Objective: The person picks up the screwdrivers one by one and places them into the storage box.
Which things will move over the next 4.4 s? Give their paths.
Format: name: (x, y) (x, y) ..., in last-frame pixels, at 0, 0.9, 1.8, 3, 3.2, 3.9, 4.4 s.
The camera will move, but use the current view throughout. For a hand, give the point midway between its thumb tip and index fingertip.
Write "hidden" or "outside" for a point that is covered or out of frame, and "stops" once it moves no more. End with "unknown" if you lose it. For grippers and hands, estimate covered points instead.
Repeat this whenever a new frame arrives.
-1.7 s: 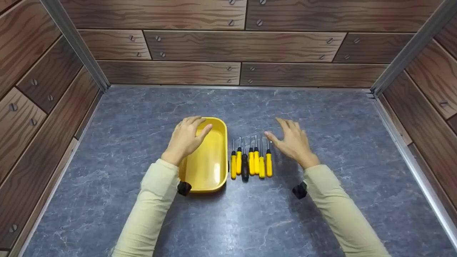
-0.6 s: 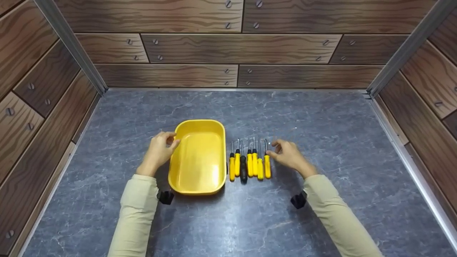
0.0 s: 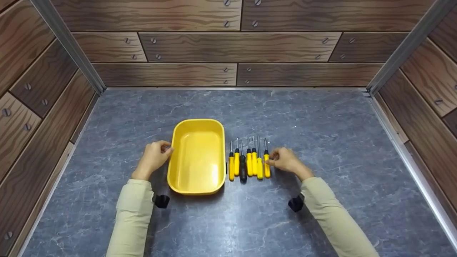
yellow plastic storage box: (197, 157) (197, 156) (201, 156) (209, 153) stops
yellow screwdriver with black collar: (267, 161) (267, 161) (269, 160) (273, 162) (274, 159) (268, 153) (261, 151)
left hand: (180, 149) (181, 156) (185, 154) (193, 151) (192, 151) (193, 155) (194, 158)

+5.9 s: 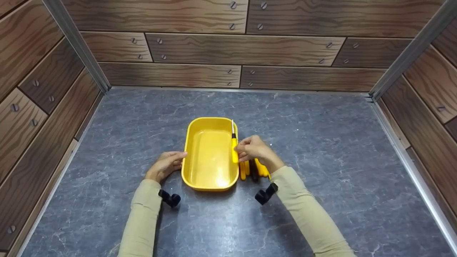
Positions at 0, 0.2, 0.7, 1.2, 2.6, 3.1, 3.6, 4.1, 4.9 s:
yellow screwdriver with black collar: (234, 144) (232, 144) (228, 143) (221, 143) (208, 148) (206, 150) (204, 152) (201, 155) (194, 156)
right hand: (241, 153) (239, 152) (235, 151) (229, 152) (216, 155) (215, 157) (212, 159) (210, 161) (208, 159)

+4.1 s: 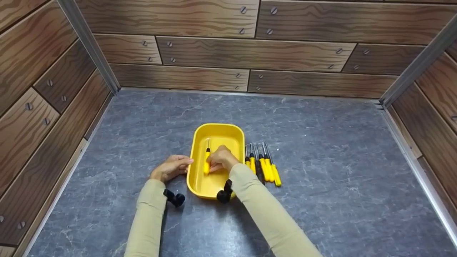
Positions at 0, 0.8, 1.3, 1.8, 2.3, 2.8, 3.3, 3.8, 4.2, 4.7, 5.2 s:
right hand: (216, 164) (214, 162) (214, 162) (216, 159) (218, 158) (219, 156) (227, 152) (238, 149) (247, 148) (252, 150) (256, 151)

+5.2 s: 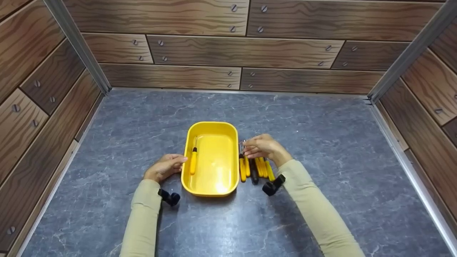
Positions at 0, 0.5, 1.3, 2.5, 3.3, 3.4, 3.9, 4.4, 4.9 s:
right hand: (250, 147) (255, 149) (265, 157) (276, 169) stops

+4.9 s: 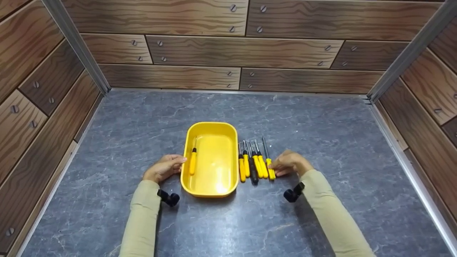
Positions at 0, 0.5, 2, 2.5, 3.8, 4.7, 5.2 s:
all-yellow screwdriver with long shaft: (269, 163) (269, 162) (264, 158) (262, 157) (254, 154) (249, 152) (246, 151)
right hand: (276, 170) (275, 169) (269, 166) (267, 165) (260, 163) (255, 161) (252, 160)

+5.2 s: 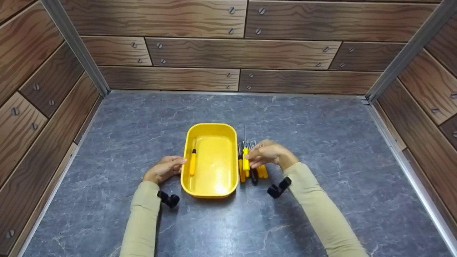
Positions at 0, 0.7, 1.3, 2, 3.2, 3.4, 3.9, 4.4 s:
all-yellow screwdriver with long shaft: (246, 152) (241, 151) (236, 152) (230, 152) (221, 151) (219, 152) (216, 153) (213, 154)
right hand: (252, 161) (247, 160) (243, 161) (237, 161) (228, 161) (227, 161) (223, 162) (220, 164)

